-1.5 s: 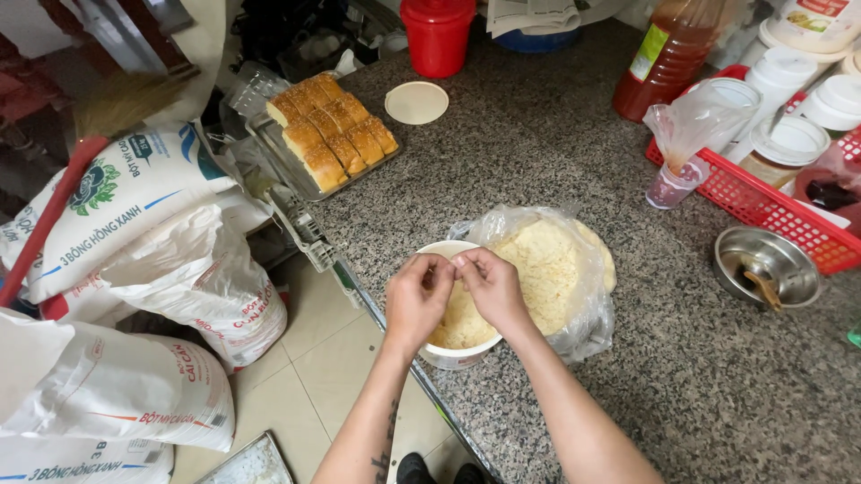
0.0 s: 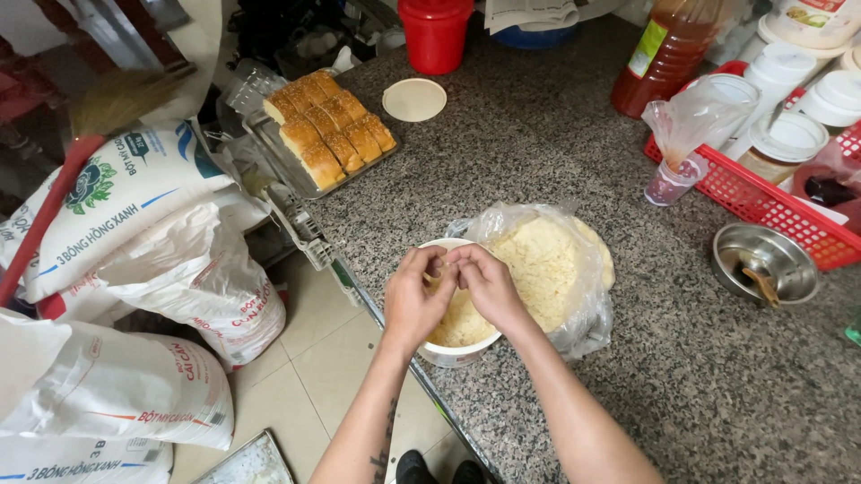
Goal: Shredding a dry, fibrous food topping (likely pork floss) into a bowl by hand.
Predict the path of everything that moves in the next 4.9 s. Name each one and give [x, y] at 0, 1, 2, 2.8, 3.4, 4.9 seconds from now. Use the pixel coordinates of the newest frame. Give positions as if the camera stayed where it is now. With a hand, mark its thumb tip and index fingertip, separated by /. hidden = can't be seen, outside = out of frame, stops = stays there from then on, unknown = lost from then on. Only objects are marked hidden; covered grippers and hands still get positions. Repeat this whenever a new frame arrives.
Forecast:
small clump of pale pork floss: [453, 265] [451, 268] [451, 269] [482, 258] [475, 265] [477, 264]
left hand: [452, 273]/[443, 257] [448, 272]/[450, 266] [443, 266]/[445, 266] [420, 255]/[429, 252] [435, 263]/[439, 262] [440, 269]/[442, 272]
right hand: [465, 265]/[447, 262] [462, 267]/[457, 234] [459, 264]/[444, 247] [471, 251]/[463, 253] [458, 261]/[452, 259] [461, 258]/[455, 258]

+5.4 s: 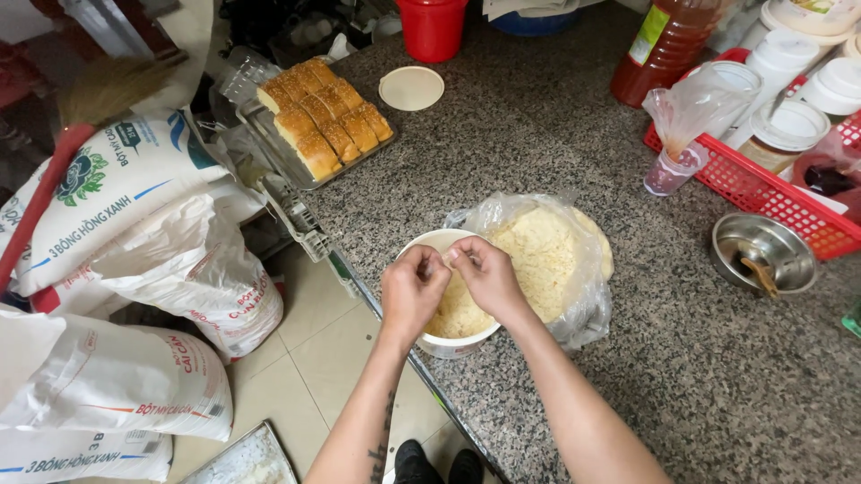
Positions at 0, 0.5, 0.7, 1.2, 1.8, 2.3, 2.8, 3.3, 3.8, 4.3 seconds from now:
small clump of pale pork floss: [449, 261] [480, 258] [479, 259] [467, 267] [449, 270] [448, 256] [467, 257] [454, 248] stops
left hand: [441, 267]/[440, 267] [439, 259]/[442, 267] [439, 269]/[443, 266] [434, 281]/[442, 278] [437, 271]/[443, 276] [443, 254]/[444, 258] [432, 241]/[442, 244] [445, 252]/[451, 256] [436, 255]/[439, 259] [447, 257]/[447, 259]
right hand: [454, 253]/[450, 252] [460, 252]/[456, 252] [461, 257]/[460, 241] [489, 243]/[463, 239] [463, 268]/[458, 247] [455, 261]/[450, 259] [466, 257]/[459, 248] [457, 251]/[450, 253] stops

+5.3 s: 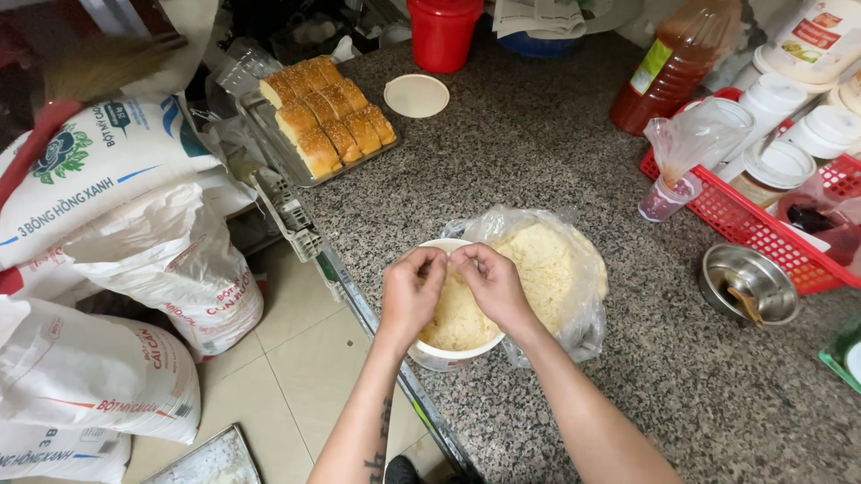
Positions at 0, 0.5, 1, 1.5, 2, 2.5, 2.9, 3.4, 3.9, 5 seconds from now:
small clump of pale pork floss: [451, 258] [478, 259] [475, 263] [455, 266] [452, 257] [475, 247] [448, 257] [472, 265] stops
right hand: [459, 260]/[452, 259] [464, 257]/[458, 256] [453, 268]/[458, 244] [461, 272]/[457, 231] [454, 261]/[448, 260] [475, 252]/[475, 236] [450, 264]/[446, 261] [453, 263]/[448, 259] [451, 269]/[446, 261] [454, 270]/[451, 269]

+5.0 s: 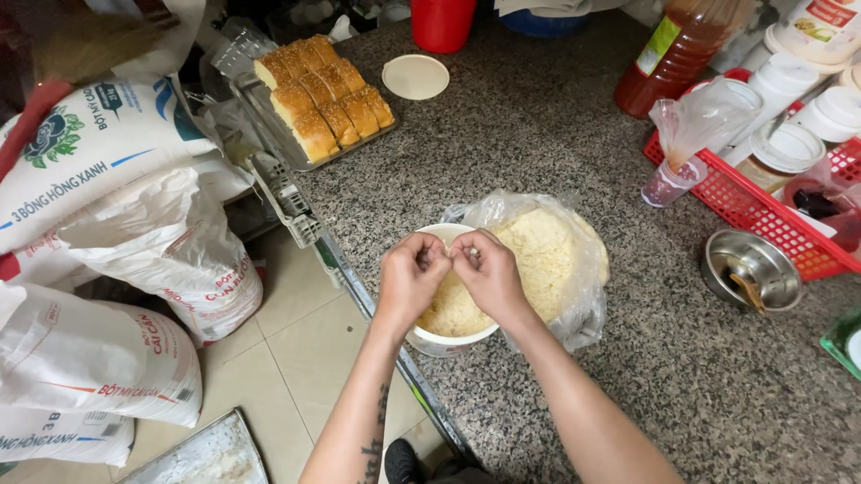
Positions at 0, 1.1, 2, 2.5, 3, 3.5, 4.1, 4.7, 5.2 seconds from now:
small clump of pale pork floss: [470, 251] [494, 240] [489, 239] [479, 243] [478, 250] [455, 254] [452, 248] stops
left hand: [447, 259]/[444, 257] [414, 235]/[422, 242] [439, 249]/[445, 248] [452, 259]/[454, 258] [439, 245]/[443, 247] [449, 256]/[456, 250] [437, 248]/[440, 250] [443, 254]/[444, 259] [430, 247]/[435, 257]
right hand: [455, 256]/[453, 255] [480, 237]/[476, 233] [490, 238]/[491, 232] [477, 241]/[473, 240] [451, 249]/[456, 242] [465, 251]/[460, 219] [459, 245]/[451, 240] stops

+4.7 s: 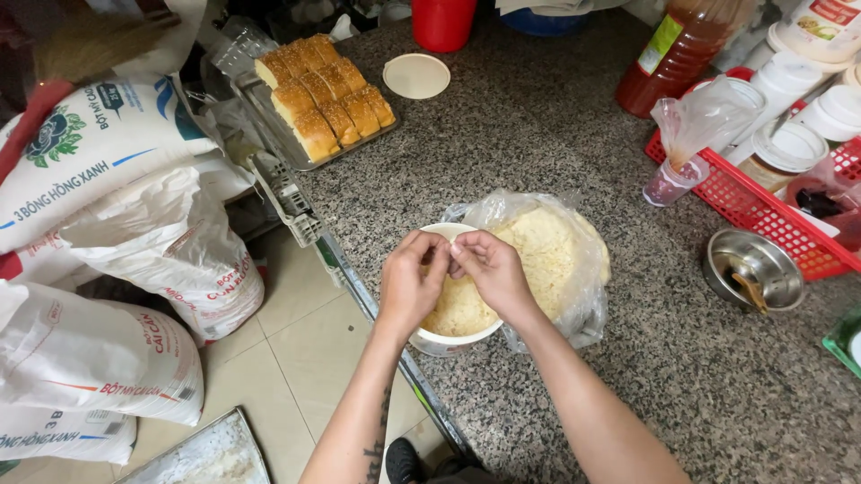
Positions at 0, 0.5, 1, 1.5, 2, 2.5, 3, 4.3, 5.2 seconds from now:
left hand: [448, 251]/[448, 256] [435, 244]/[439, 254] [435, 248]/[435, 250] [443, 254]/[442, 256] [445, 254]/[445, 256] [429, 248]/[430, 247] [445, 256]/[440, 258] stops

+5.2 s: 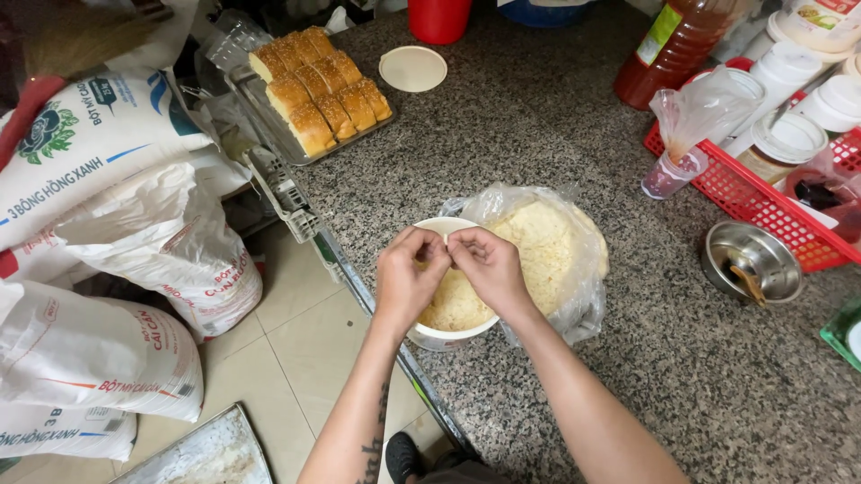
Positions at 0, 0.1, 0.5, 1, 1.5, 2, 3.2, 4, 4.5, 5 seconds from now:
small clump of pale pork floss: [447, 239] [446, 240] [464, 240] [448, 242] [445, 242] [451, 246] hidden hidden hidden hidden
small clump of pale pork floss: hidden hidden hidden hidden hidden hidden hidden [559, 220] [537, 209] [473, 255]
left hand: [444, 252]/[443, 253] [445, 253]/[442, 255] [427, 243]/[428, 245] [444, 249]/[444, 250] [438, 243]/[442, 248] [435, 242]/[439, 242] [442, 236]/[445, 231] [440, 232]/[445, 231] [442, 241]/[444, 236] [469, 250]/[471, 245]
right hand: [452, 247]/[448, 240] [451, 246]/[448, 241] [467, 236]/[461, 237] [454, 243]/[451, 243] [453, 243]/[451, 237] [463, 243]/[452, 238] [540, 235]/[544, 208] [549, 215]/[550, 211] [554, 208]/[540, 197] [479, 242]/[471, 235]

